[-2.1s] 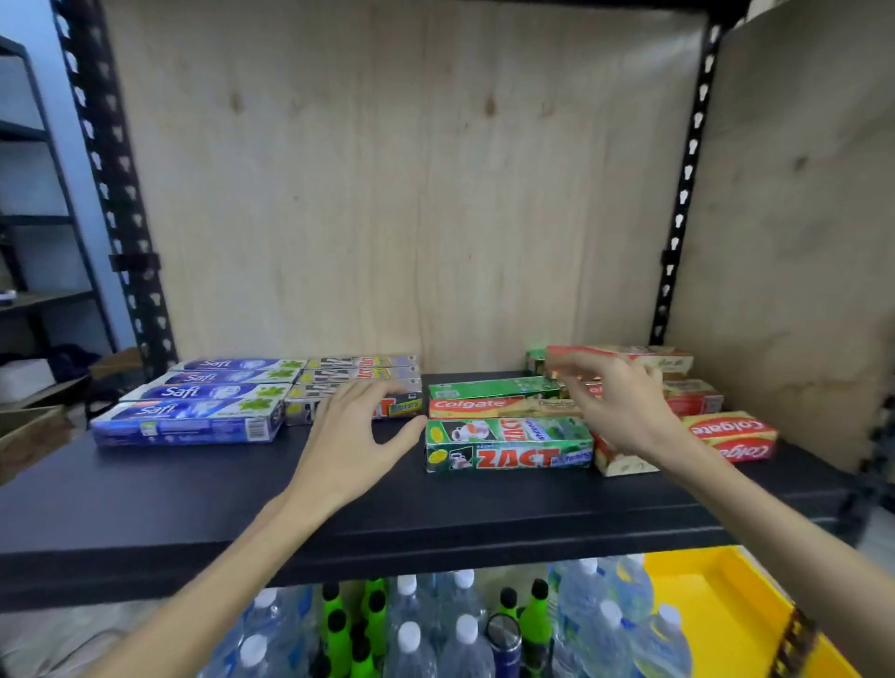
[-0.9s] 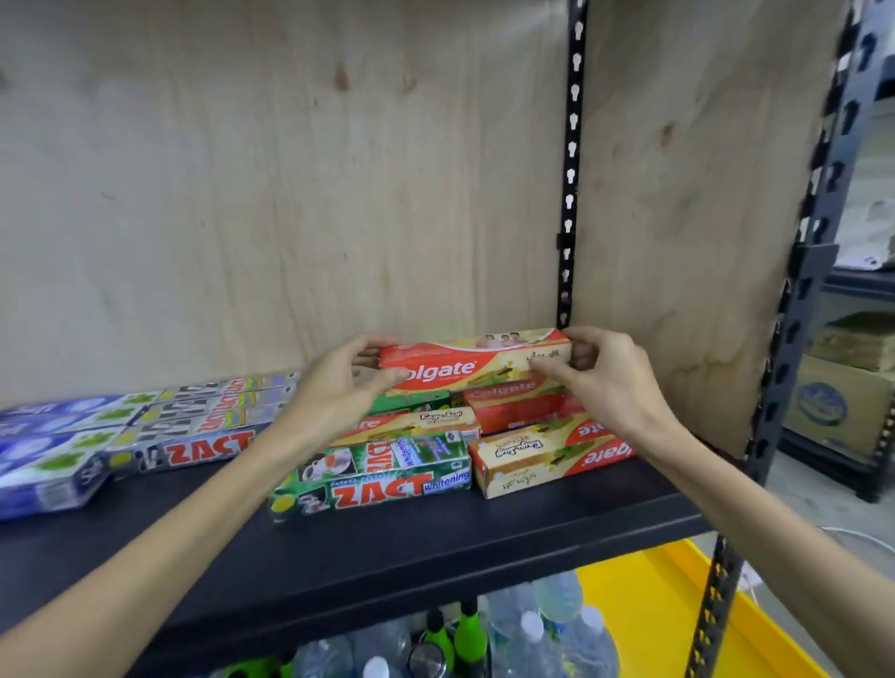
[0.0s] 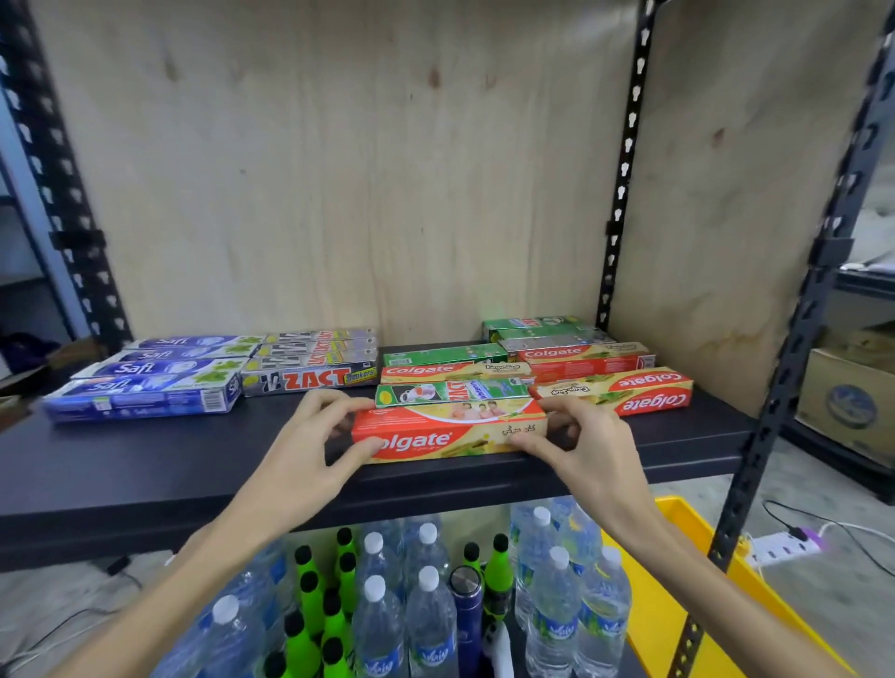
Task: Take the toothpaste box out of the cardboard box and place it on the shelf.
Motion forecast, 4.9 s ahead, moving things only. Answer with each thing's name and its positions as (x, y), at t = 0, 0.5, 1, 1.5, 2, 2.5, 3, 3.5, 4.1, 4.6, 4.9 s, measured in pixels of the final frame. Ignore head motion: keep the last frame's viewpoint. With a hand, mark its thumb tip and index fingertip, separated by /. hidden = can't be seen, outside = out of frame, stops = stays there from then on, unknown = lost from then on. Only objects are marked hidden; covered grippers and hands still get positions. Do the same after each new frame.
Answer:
red and cream Colgate toothpaste box: (447, 431) (469, 425) stops
silver Zact Smokers toothpaste box: (545, 343) (545, 343) (551, 340) (563, 322) (476, 346) (239, 426) (244, 439) (250, 432) (289, 425) (306, 387) (311, 388)
left hand: (376, 443)/(376, 404) (456, 364)/(444, 344) (523, 348)/(508, 332) (522, 323)/(510, 294) (412, 333)/(423, 325) (117, 417)/(151, 416) (146, 390)/(181, 409) (161, 404)/(172, 421) (217, 437)/(217, 398) (242, 393)/(238, 374) (254, 391)/(248, 365)
right hand: (510, 434)/(537, 402) (575, 341)/(592, 326) (572, 331)/(596, 321) (584, 326)/(618, 287) (522, 346)/(543, 309) (304, 445)/(316, 382) (297, 427)/(324, 393) (309, 404)/(333, 389) (328, 427)/(350, 396) (347, 382)/(362, 359) (355, 390)/(365, 357)

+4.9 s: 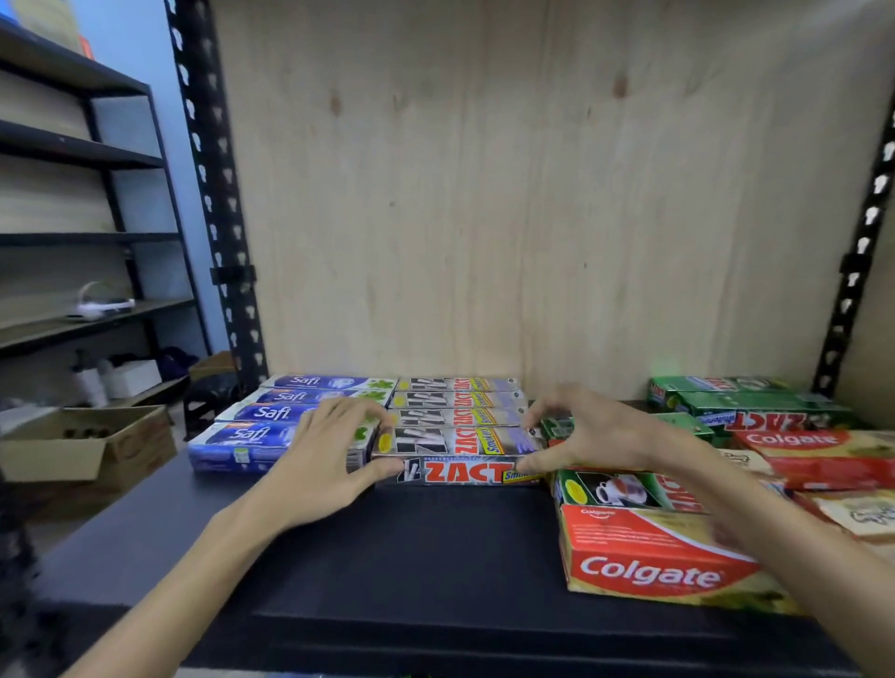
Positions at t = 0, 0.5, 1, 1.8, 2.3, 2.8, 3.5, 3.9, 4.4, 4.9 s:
silver Zact Smokers toothpaste box: (459, 457) (453, 457) (453, 456) (437, 458) stops
green Zact Whitening toothpaste box: (643, 425) (643, 425) (643, 425) (622, 414) (610, 406) (604, 392) (599, 397) (596, 396) (603, 388) (603, 388)
left hand: (402, 461)/(391, 423) (395, 461)/(397, 410) (409, 459)/(403, 407) (578, 417)/(576, 401) (565, 396)/(559, 388) (546, 384)/(548, 376) (540, 395)/(535, 382) (536, 393)/(532, 382) (720, 410)/(695, 386) (687, 400)/(652, 379)
right hand: (521, 471)/(526, 423) (508, 460)/(518, 399) (511, 442)/(521, 392) (664, 404)/(649, 395) (662, 404)/(648, 379) (662, 383)/(653, 367) (663, 394)/(654, 354) (709, 371)/(696, 339) (821, 408)/(816, 396) (814, 396)/(828, 370)

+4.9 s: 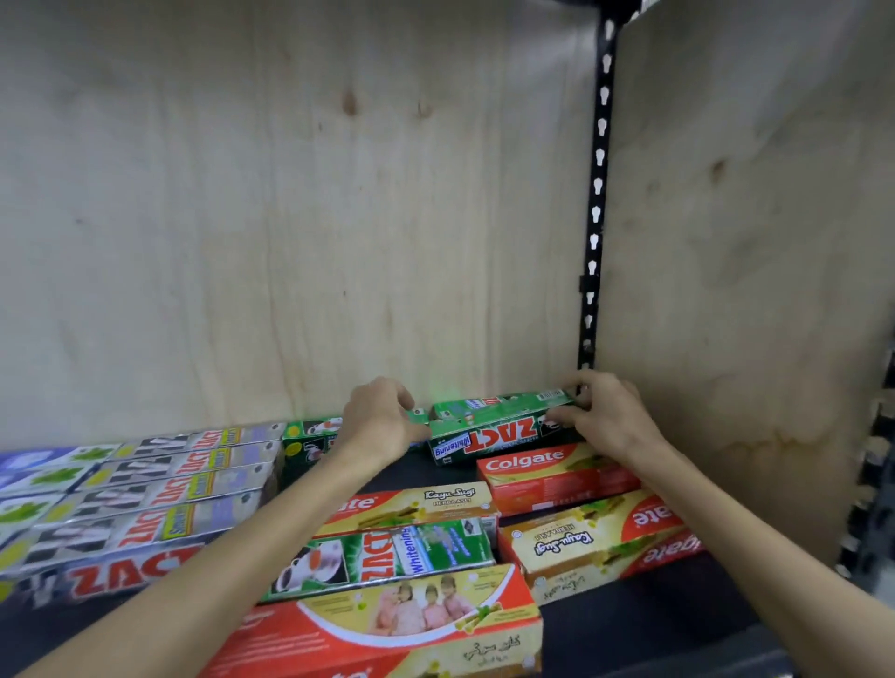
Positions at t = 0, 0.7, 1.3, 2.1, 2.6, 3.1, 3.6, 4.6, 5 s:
green Zact Whitening toothpaste box: (499, 429) (436, 424) (347, 459) (361, 462) (337, 451) (276, 532) (353, 521) (352, 454) (352, 455)
left hand: (438, 431)/(411, 411) (394, 453)/(375, 407) (320, 451)/(322, 429) (337, 439)/(328, 431) (360, 440)/(357, 423) (366, 509)/(346, 510) (315, 551)/(320, 493) (316, 469)/(305, 418) (316, 463)/(304, 424)
right hand: (550, 412)/(565, 384) (500, 405)/(518, 388) (432, 427)/(437, 423) (431, 437)/(437, 446) (391, 439)/(429, 431) (381, 467)/(366, 517) (417, 492)/(414, 433) (396, 457)/(404, 406) (392, 467)/(401, 413)

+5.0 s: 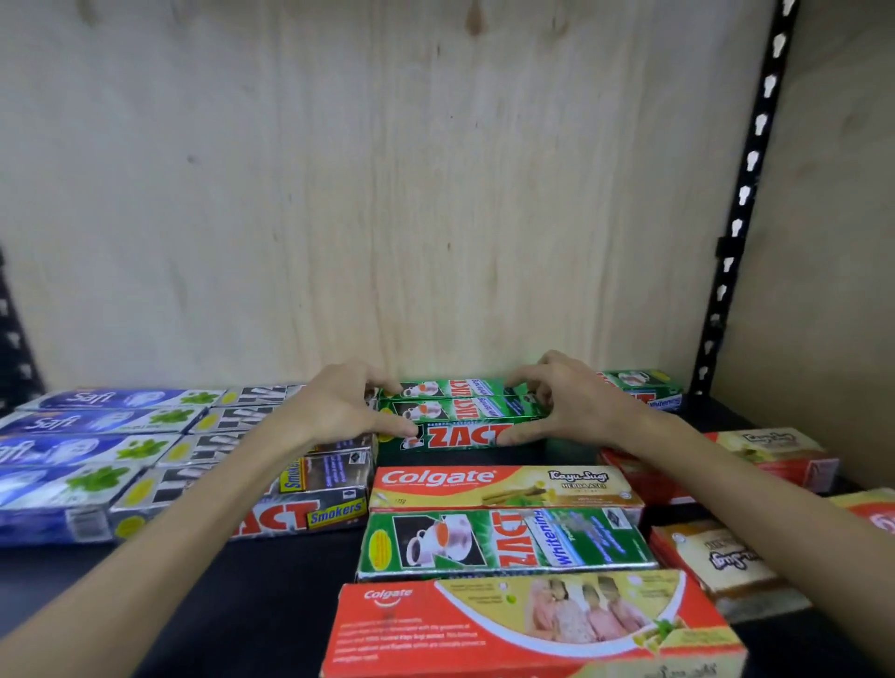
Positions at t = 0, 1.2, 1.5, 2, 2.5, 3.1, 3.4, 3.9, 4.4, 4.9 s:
red and cream Colgate toothpaste box: (531, 630) (531, 630) (531, 630) (531, 630) (531, 630) (511, 634) (425, 668) (123, 660) outside outside
green Zact Whitening toothpaste box: (506, 542) (516, 478) (478, 412) (464, 442) (471, 453) stops
red and cream Colgate toothpaste box: (503, 486) (503, 486) (503, 486) (503, 486) (503, 506) (504, 555) (403, 599) (70, 608) (8, 632) outside
left hand: (420, 426)/(402, 385) (429, 459)/(396, 447) (418, 395)/(385, 371) (411, 442)/(397, 408) (436, 468)/(441, 455) outside/(432, 507) outside/(323, 533) outside outside/(78, 509) (500, 470)/(472, 406)
right hand: (499, 438)/(503, 381) (607, 474)/(629, 397) (542, 416)/(574, 374) (528, 448)/(554, 423) (563, 462)/(566, 443) outside/(565, 507) outside/(478, 515) outside/(196, 537) outside/(179, 497) (623, 439)/(633, 377)

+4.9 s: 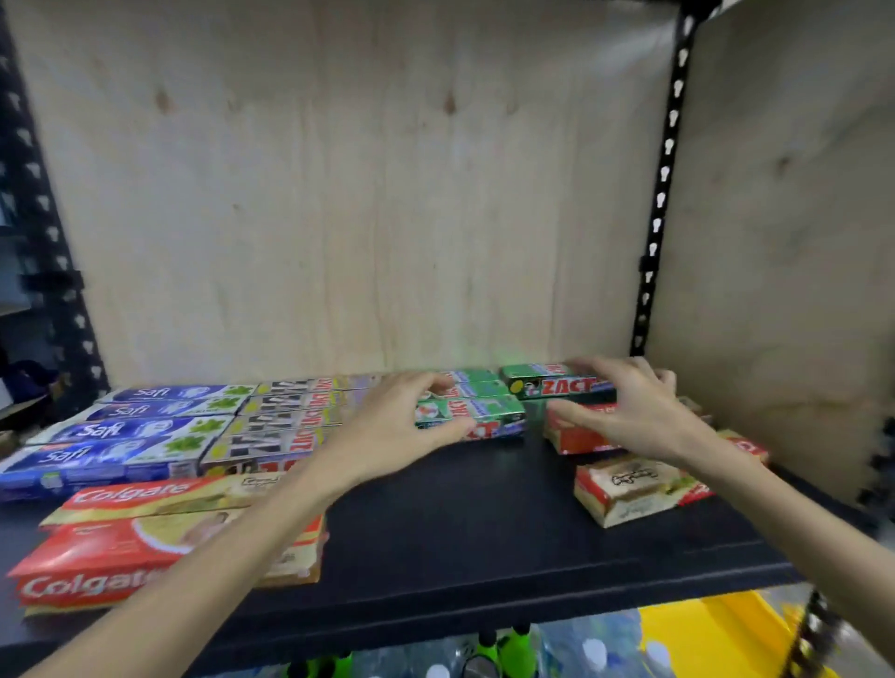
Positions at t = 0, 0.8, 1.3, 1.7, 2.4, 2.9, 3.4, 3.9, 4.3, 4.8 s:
green Zact Whitening toothpaste box: (559, 380) (565, 378) (586, 363) (526, 419) (507, 570) (460, 534) (471, 484) (475, 459) (460, 444) (460, 442)
left hand: (471, 422)/(453, 384) (535, 378)/(514, 363) (555, 365)/(517, 332) (483, 423)/(455, 385) (500, 582)/(492, 550) (463, 588)/(442, 517) (422, 511)/(432, 455) (421, 473)/(410, 425) (409, 456)/(402, 399) (410, 455)/(406, 399)
right hand: (551, 400)/(564, 361) (580, 385)/(602, 366) (616, 376)/(630, 355) (581, 433)/(602, 393) (568, 584)/(561, 577) (548, 530)/(525, 485) (516, 473)/(524, 426) (528, 455)/(528, 389) (509, 435)/(513, 389) (520, 433)/(519, 382)

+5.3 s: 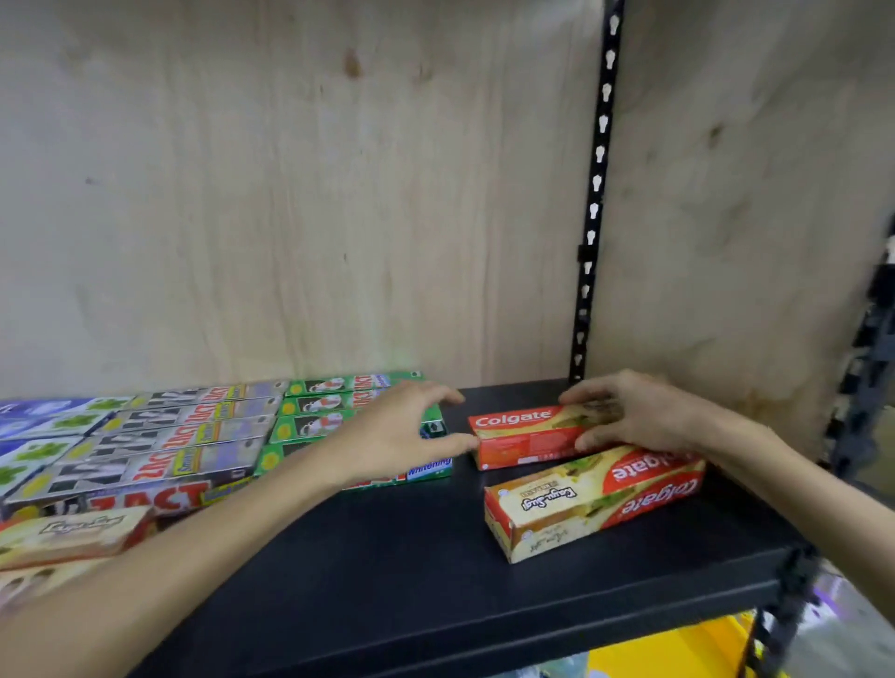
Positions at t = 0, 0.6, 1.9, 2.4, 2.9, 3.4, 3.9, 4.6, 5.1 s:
red and cream Colgate toothpaste box: (548, 433) (491, 380) stops
red and cream Colgate toothpaste box: (594, 499) (594, 499) (603, 498) (642, 538) (632, 534) (578, 475) (536, 421) (501, 395) (500, 395)
left hand: (478, 439)/(467, 396) (457, 382)/(450, 369) (585, 543)/(561, 485) (537, 513)/(525, 483) (695, 622)/(622, 530) (533, 496)/(508, 439) (501, 432)/(482, 400) (460, 401)/(445, 370) (473, 400)/(452, 359)
right hand: (570, 442)/(555, 396) (509, 392)/(521, 359) (656, 438)/(648, 446) (791, 622)/(761, 525) (695, 624)/(659, 568) (633, 489)/(643, 421) (584, 419)/(603, 391) (536, 405)/(551, 346) (532, 394)/(548, 344)

